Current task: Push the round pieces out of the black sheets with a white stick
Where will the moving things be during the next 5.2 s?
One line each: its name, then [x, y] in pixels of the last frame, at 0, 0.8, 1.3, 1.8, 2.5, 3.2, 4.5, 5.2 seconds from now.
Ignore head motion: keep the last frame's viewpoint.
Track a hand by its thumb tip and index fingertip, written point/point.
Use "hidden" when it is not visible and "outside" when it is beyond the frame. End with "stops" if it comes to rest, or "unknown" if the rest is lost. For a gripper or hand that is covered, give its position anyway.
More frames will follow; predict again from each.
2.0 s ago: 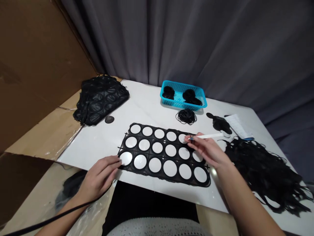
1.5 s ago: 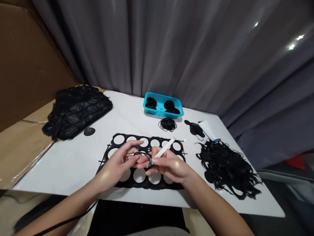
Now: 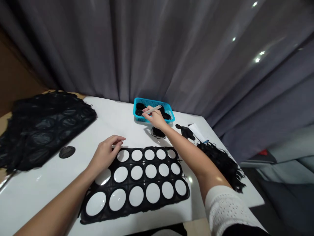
white stick tool: [153, 109] [185, 149] [185, 149] [185, 150] [210, 143] [177, 154] [180, 148] [188, 144]
black sheet with round holes: [137, 180] [139, 171] [139, 170] [139, 172] [138, 173] [137, 175] [141, 175] [141, 175]
thin black rubber ring: hidden hidden hidden hidden hidden [165, 151] [166, 158] [134, 136]
left hand: [123, 142]/[126, 141] [171, 179]/[176, 163] [169, 179]/[175, 165] [173, 176]/[172, 169] [171, 179]/[174, 167] [167, 180]/[167, 168] [165, 155]/[162, 153] [138, 136]/[134, 131]
right hand: [143, 114]/[144, 115] [176, 152]/[177, 154] [176, 152]/[178, 153] [177, 152]/[178, 154] [198, 138]/[196, 139] [166, 156]/[168, 159] [172, 151]/[175, 154] [178, 145]/[180, 149]

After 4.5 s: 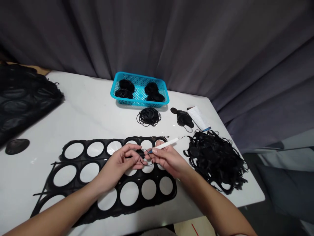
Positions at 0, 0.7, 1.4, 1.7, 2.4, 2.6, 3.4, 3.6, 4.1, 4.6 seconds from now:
white stick tool: [165, 145] [178, 138] [184, 132] [183, 132] [182, 133] [181, 133] [179, 142] [175, 143] [175, 144] [191, 127]
thin black rubber ring: [145, 157] [98, 130] [103, 107] [101, 91] [100, 86] [110, 76] hidden hidden hidden hidden
left hand: [142, 154]/[142, 149] [103, 130]/[100, 122] [106, 101]/[102, 94] [104, 81]/[101, 78] [103, 76]/[100, 70] [116, 73]/[113, 71] [149, 150]/[155, 140] [154, 170]/[165, 153] [153, 167]/[160, 153] [153, 167]/[158, 153]
right hand: [152, 150]/[158, 151] [164, 139]/[168, 143] [169, 130]/[171, 134] [169, 129]/[171, 134] [167, 130]/[169, 134] [167, 130]/[168, 134] [166, 144]/[167, 145] [163, 147]/[166, 149] [163, 147]/[166, 150] [184, 129]/[180, 129]

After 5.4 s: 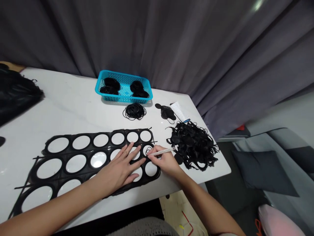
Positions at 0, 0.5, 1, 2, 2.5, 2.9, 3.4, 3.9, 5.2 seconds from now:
white stick tool: [160, 152] [162, 155] [158, 159] [171, 142] [174, 149] [173, 167] [173, 175] stops
thin black rubber ring: [148, 151] [148, 151] [147, 150] [151, 144] hidden hidden hidden hidden hidden
small bunch of black rubber rings: hidden hidden hidden hidden [159, 147] [161, 156] [161, 162] stops
left hand: [137, 173]/[146, 160] [137, 172]/[146, 160] [137, 172]/[146, 160] [144, 153]/[146, 156] [144, 153]/[144, 155] [145, 152]/[150, 152] [144, 153]/[146, 156] stops
right hand: [149, 155]/[149, 157] [150, 156]/[151, 159] [151, 152]/[150, 155] [159, 143]/[164, 144] [167, 148]/[171, 150] [158, 163]/[158, 167] [160, 169]/[159, 174] stops

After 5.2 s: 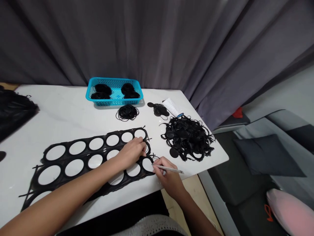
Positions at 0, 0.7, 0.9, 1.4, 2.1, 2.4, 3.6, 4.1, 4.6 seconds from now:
white stick tool: [168, 169] [168, 169] [168, 170] [169, 170] [170, 168] [172, 147] [159, 126] [157, 152] [154, 150]
thin black rubber ring: hidden hidden hidden [115, 119] [100, 91] hidden hidden hidden hidden
small bunch of black rubber rings: [156, 159] [156, 160] [155, 162] [156, 161] [155, 161] [155, 143] [146, 126] [145, 147] [146, 152]
left hand: [143, 152]/[143, 154] [144, 150]/[145, 153] [141, 149]/[144, 152] [120, 120]/[117, 121] [104, 94]/[103, 91] [111, 120]/[118, 121] [134, 156]/[137, 140] [136, 176]/[141, 157] [135, 175]/[142, 159]
right hand: [156, 166]/[156, 171] [155, 166]/[156, 172] [155, 166]/[156, 173] [155, 166]/[157, 173] [154, 165]/[155, 172] [154, 147]/[156, 150] [144, 129]/[150, 132] [143, 153]/[146, 155] [143, 154]/[147, 156]

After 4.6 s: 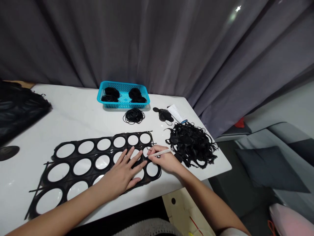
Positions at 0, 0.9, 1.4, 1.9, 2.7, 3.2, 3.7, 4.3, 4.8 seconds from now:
white stick tool: [160, 153] [166, 164] [166, 170] [169, 165] [151, 175] [147, 196] [146, 154] [160, 144] [147, 156]
small bunch of black rubber rings: [152, 155] [152, 165] [152, 168] [162, 154] [138, 175] [137, 175] [134, 157] [145, 143] [134, 157]
left hand: [140, 177]/[148, 162] [140, 196]/[152, 177] [140, 194]/[154, 179] [140, 194]/[153, 180] [127, 209]/[139, 187] [126, 207]/[139, 188] [129, 188]/[135, 166] [127, 185]/[134, 169] [127, 185]/[136, 168]
right hand: [149, 157]/[153, 158] [155, 167]/[155, 169] [153, 174]/[154, 177] [166, 159]/[161, 158] [139, 181]/[140, 184] [143, 178]/[139, 180] [136, 159]/[137, 161] [146, 145]/[150, 148] [135, 162]/[139, 164]

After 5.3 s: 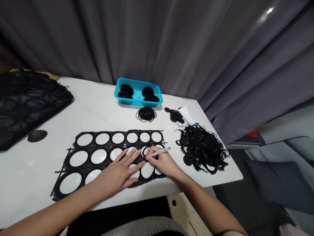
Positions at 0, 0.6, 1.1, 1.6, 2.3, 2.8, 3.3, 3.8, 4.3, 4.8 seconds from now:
white stick tool: [159, 152] [153, 170] [164, 127] [155, 135] [151, 142] [162, 121] [142, 135] [140, 142] [143, 136] [140, 142]
small bunch of black rubber rings: [146, 152] [147, 152] [154, 132] [145, 136] [144, 135] [147, 125] [131, 137] [130, 138] [130, 138] [131, 135]
left hand: [138, 178]/[147, 163] [137, 177]/[146, 162] [139, 170]/[143, 153] [138, 167]/[144, 153] [137, 167]/[144, 153] [131, 162]/[132, 147] [126, 163]/[130, 148] stops
right hand: [147, 157]/[150, 159] [147, 162]/[145, 164] [154, 129]/[159, 132] [145, 140]/[148, 142] [149, 135]/[149, 139] [147, 123]/[153, 126] [131, 142]/[135, 143] [131, 144]/[134, 147] [131, 142]/[134, 144] [139, 136]/[137, 138]

